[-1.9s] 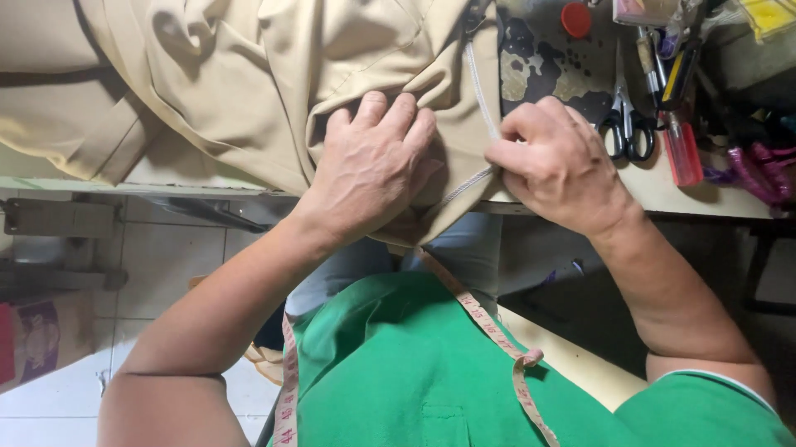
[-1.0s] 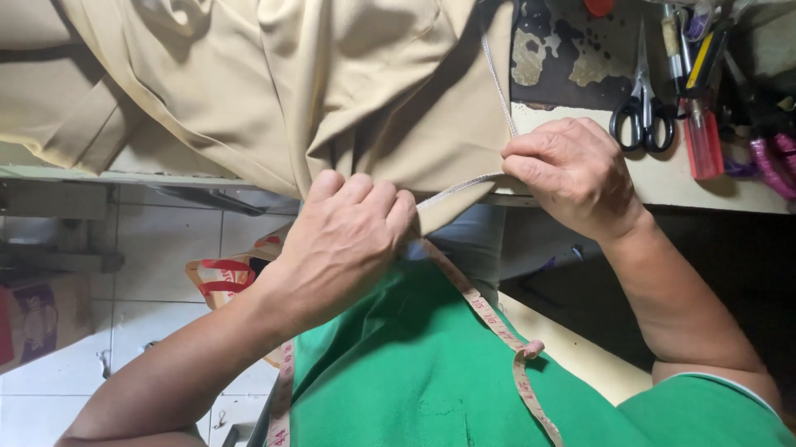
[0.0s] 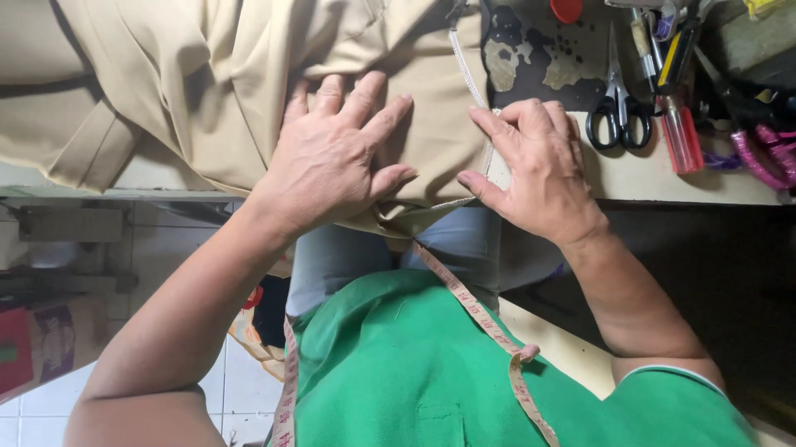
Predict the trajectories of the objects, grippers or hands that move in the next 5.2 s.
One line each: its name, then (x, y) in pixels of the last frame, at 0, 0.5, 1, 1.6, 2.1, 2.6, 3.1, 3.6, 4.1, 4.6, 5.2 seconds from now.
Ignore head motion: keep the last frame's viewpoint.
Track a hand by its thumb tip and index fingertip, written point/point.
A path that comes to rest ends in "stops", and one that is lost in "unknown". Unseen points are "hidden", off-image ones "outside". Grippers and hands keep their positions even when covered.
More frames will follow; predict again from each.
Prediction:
beige trousers: (261, 81) (254, 74) (265, 61) (238, 71) (238, 71) (238, 71) (238, 71) (238, 71) (238, 71) (248, 51) (257, 50)
pink measuring tape: (483, 319) (483, 319) (483, 319) (486, 303) (485, 307) (427, 289) (438, 300) (462, 266) (452, 280) stops
left hand: (415, 174)/(404, 96) (409, 169)/(404, 78) (427, 161)/(427, 87) (471, 233)/(487, 185) (444, 343)/(489, 279) (170, 403)/(211, 344) outside (374, 188)/(382, 141) (475, 132)/(464, 114) (404, 105)/(401, 112) (474, 137)/(469, 133)
right hand: (458, 178)/(474, 110) (465, 176)/(485, 94) (456, 178)/(481, 96) (697, 432)/(592, 422) (614, 389)/(556, 396) (458, 350)/(405, 294) (344, 256)/(324, 252) (411, 170)/(408, 135) (458, 166)/(478, 125) (452, 161)/(477, 113) (493, 155)/(500, 118)

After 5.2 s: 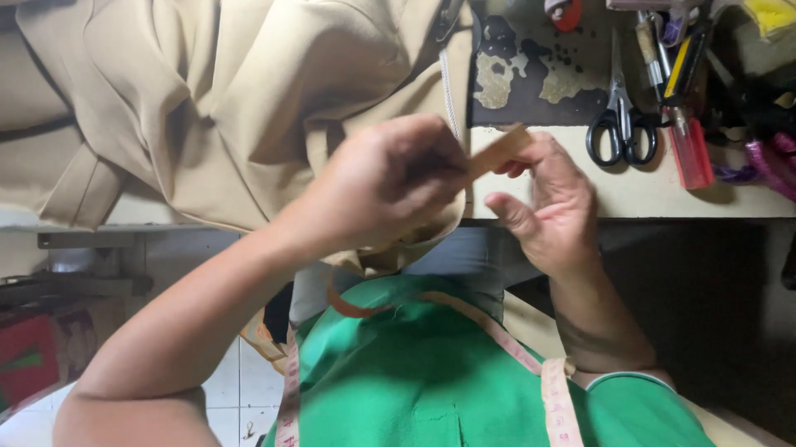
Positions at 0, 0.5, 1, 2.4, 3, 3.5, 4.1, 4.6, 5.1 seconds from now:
beige trousers: (236, 106) (223, 122) (218, 124) (227, 123) (229, 118) (235, 119) (236, 115) stops
pink measuring tape: (454, 304) (476, 303) (480, 298) (484, 292) (481, 279) (507, 279) (507, 277) (508, 275) (515, 274)
left hand: (467, 179)/(461, 176) (432, 185)/(450, 157) (457, 192)/(451, 162) (443, 192)/(446, 153) (445, 191)/(447, 155) (436, 200)/(453, 156) (446, 198)/(455, 158) (446, 199)/(456, 158) (436, 203)/(457, 158)
right hand: (488, 194)/(497, 151) (548, 172)/(543, 171) (451, 142)/(450, 113) (469, 129)/(460, 128) (451, 141)/(451, 138) (477, 148)/(468, 145) (488, 146)/(471, 143) (489, 148)/(474, 146) (482, 151)/(474, 140)

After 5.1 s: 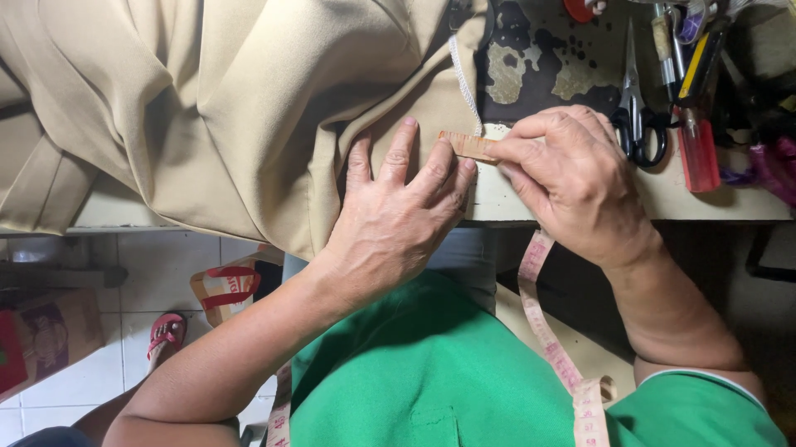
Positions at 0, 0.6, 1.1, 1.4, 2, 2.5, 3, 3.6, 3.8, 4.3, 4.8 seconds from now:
beige trousers: (230, 106) (224, 111) (231, 112) (231, 112) (231, 112) (231, 112) (231, 112) (231, 112) (231, 112) (231, 112) (237, 143)
pink measuring tape: (529, 286) (532, 292) (546, 294) (548, 297) (544, 301) (539, 300) (541, 301) (543, 302) (543, 304) (511, 322) (511, 322)
round red tailor's chalk: (578, 7) (578, 7) (578, 7) (578, 7) hidden hidden (416, 126) (473, 107) (493, 100) (547, 83) (556, 60)
left hand: (444, 208)/(469, 161) (443, 208)/(466, 160) (488, 194)/(480, 177) (597, 71)/(580, 83) (587, 32)/(587, 7) (640, 69)/(614, 83) (427, 139)/(420, 128) (434, 134)/(437, 117) (435, 153)/(431, 146) (544, 99)/(561, 84) (442, 190)/(419, 192)
right hand: (497, 155)/(489, 143) (487, 150)/(480, 132) (482, 176)/(461, 150) (482, 185)/(472, 173) (491, 178)/(465, 161) (486, 189)/(488, 174) (473, 189)/(456, 156) (462, 196)/(458, 164) (469, 189)/(457, 163) (519, 227)/(485, 230) (483, 168)/(462, 174)

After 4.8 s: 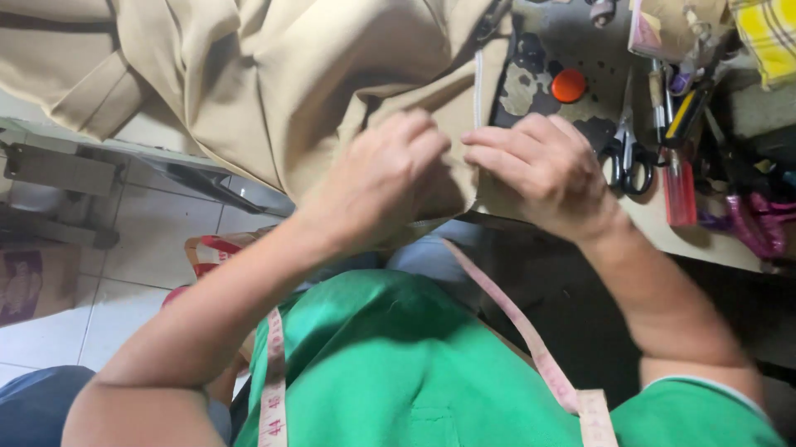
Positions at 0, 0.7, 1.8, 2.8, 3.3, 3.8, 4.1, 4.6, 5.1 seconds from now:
beige trousers: (280, 87) (283, 86) (285, 78) (530, 77) (398, 62) (242, 26) (266, 50) stops
left hand: (451, 161)/(430, 158) (415, 186)/(422, 186) (396, 222)/(396, 224) (553, 319)/(570, 307) (525, 271)/(536, 262) (452, 199)/(466, 178) (469, 217)/(488, 184) (478, 247)/(500, 196) (481, 248)/(500, 202)
right hand: (490, 149)/(471, 152) (466, 122)/(456, 141) (477, 127)/(454, 137) (620, 282)/(612, 241) (573, 226)/(564, 173) (533, 87)/(525, 76) (525, 91)/(512, 84) (506, 112)/(507, 92) (410, 112)/(371, 94)

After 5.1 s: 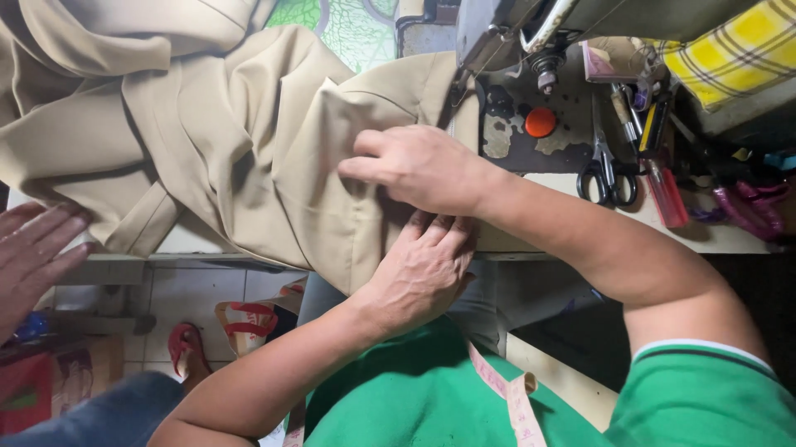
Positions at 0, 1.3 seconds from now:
beige trousers: (255, 149) (284, 146)
right hand: (378, 173)/(342, 167) (458, 190)/(450, 145)

